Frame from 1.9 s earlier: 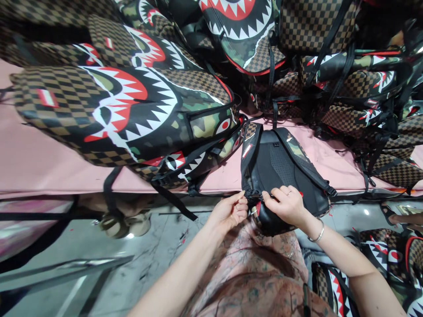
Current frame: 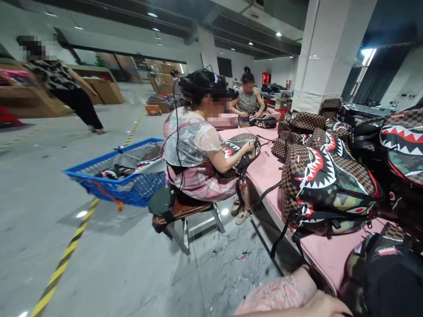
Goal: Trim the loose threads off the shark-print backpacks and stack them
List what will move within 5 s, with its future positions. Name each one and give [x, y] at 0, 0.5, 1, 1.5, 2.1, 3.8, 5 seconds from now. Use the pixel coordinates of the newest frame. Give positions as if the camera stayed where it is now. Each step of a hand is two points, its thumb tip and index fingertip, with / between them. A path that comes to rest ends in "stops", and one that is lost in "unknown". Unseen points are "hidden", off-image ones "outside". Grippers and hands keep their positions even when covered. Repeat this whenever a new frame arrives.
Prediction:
shark-print backpack with black padded back: [387, 277] outside outside outside outside outside outside
left hand: outside [269, 245]/[275, 233] [339, 305]/[341, 268] outside/[348, 276] [358, 306]/[357, 308] unknown

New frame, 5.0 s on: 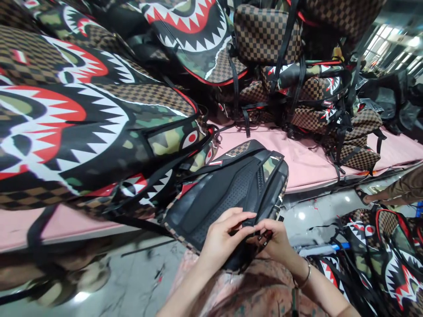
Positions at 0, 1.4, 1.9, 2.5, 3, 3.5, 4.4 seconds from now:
red-handled thread snips: [262, 234] [266, 223] [259, 241] [274, 217] [268, 215] [265, 214] [257, 225]
left hand: [251, 226]/[254, 218] [243, 219]/[240, 227] [250, 208]/[245, 217] [244, 204]/[243, 207] [247, 205]/[243, 208] [249, 204]/[243, 210] [243, 215]/[240, 207]
right hand: [252, 237]/[254, 238] [265, 223]/[265, 224] [250, 238]/[255, 245] [271, 220]/[269, 215] [265, 215]/[263, 214] [262, 215]/[260, 214] [246, 226]/[247, 226]

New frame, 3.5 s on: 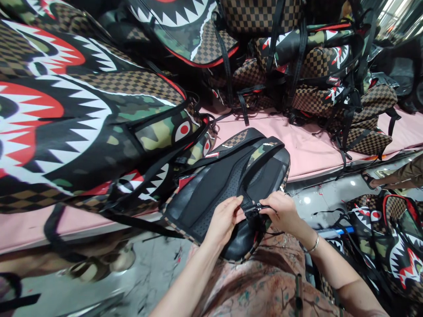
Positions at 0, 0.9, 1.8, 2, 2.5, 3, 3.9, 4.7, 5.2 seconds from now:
red-handled thread snips: [264, 207] [258, 218] [261, 215] [268, 219] [272, 206] [274, 203] [279, 209] [254, 219] [263, 217]
left hand: [247, 198]/[242, 203] [242, 210]/[238, 201] [254, 215]/[244, 190] [253, 214]/[245, 190] [251, 213]/[246, 190] [252, 214]/[248, 191] [249, 209]/[240, 187] [243, 211]/[244, 215] [245, 207]/[240, 219]
right hand: [261, 209]/[260, 207] [247, 219]/[248, 219] [258, 213]/[252, 209] [260, 200]/[259, 205] [267, 210]/[267, 208] [265, 206]/[268, 206] [266, 199]/[263, 198] [247, 219]/[245, 224] [250, 223]/[254, 222]

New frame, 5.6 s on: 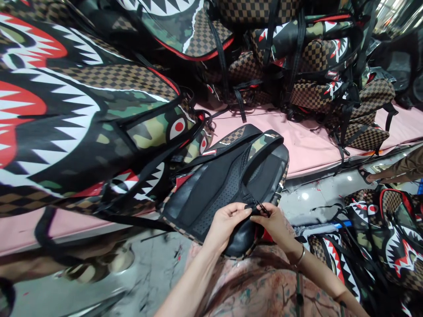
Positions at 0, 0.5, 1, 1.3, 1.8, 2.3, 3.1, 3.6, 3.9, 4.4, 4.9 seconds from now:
red-handled thread snips: [264, 214] [271, 213] [268, 211] [270, 209] [273, 213] [266, 210] [272, 208] [272, 211] [275, 218] [281, 236] [263, 234]
left hand: [252, 212]/[249, 212] [252, 213]/[252, 210] [252, 214]/[252, 212] [251, 214]/[252, 213] [250, 212]/[248, 215] [249, 211]/[247, 214] [249, 211]/[249, 212] [246, 201]/[238, 214] [242, 204]/[245, 204] [246, 228]/[254, 221] [93, 229]/[102, 227]
right hand: [251, 217]/[255, 213] [271, 214]/[267, 209] [265, 212]/[262, 207] [265, 208]/[262, 208] [269, 213]/[266, 210] [266, 212]/[264, 208] [267, 207]/[265, 208] [268, 212]/[265, 209] [271, 207]/[268, 205] [267, 221]/[270, 229] [247, 225]/[251, 233]

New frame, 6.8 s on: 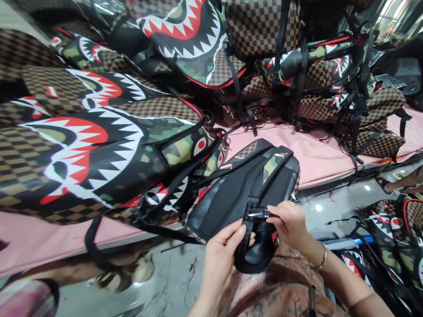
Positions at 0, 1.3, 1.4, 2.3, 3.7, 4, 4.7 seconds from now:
shark-print backpack with black padded back: [246, 198] [254, 199] [256, 198] [272, 154] [257, 186] [254, 197] [237, 211]
red-handled thread snips: [266, 214] [299, 209] [300, 207] [299, 193] [303, 196] [305, 215] [271, 176]
left hand: [248, 228]/[246, 221] [236, 219]/[245, 230] [263, 210]/[264, 216] [298, 164]/[298, 167] [314, 175]/[311, 180] [254, 163]/[253, 161] [236, 200]/[238, 189]
right hand: [269, 220]/[265, 212] [302, 193]/[296, 194] [304, 190]/[297, 191] [297, 186]/[294, 186] [305, 185]/[301, 183] [309, 202]/[305, 200] [268, 178]/[263, 172]

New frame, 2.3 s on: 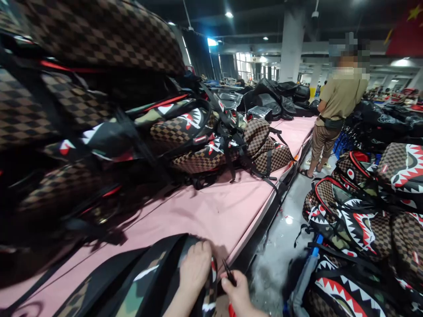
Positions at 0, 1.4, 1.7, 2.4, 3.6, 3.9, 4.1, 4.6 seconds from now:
shark-print backpack with black padded back: [139, 286] outside outside hidden hidden hidden hidden hidden
red-handled thread snips: [230, 286] [237, 286] [251, 316] outside outside hidden hidden outside
left hand: [204, 252]/[209, 252] [218, 266]/[220, 275] outside unknown
right hand: [222, 280]/[221, 280] [231, 266]/[228, 264] [245, 292]/[243, 286] outside outside unknown

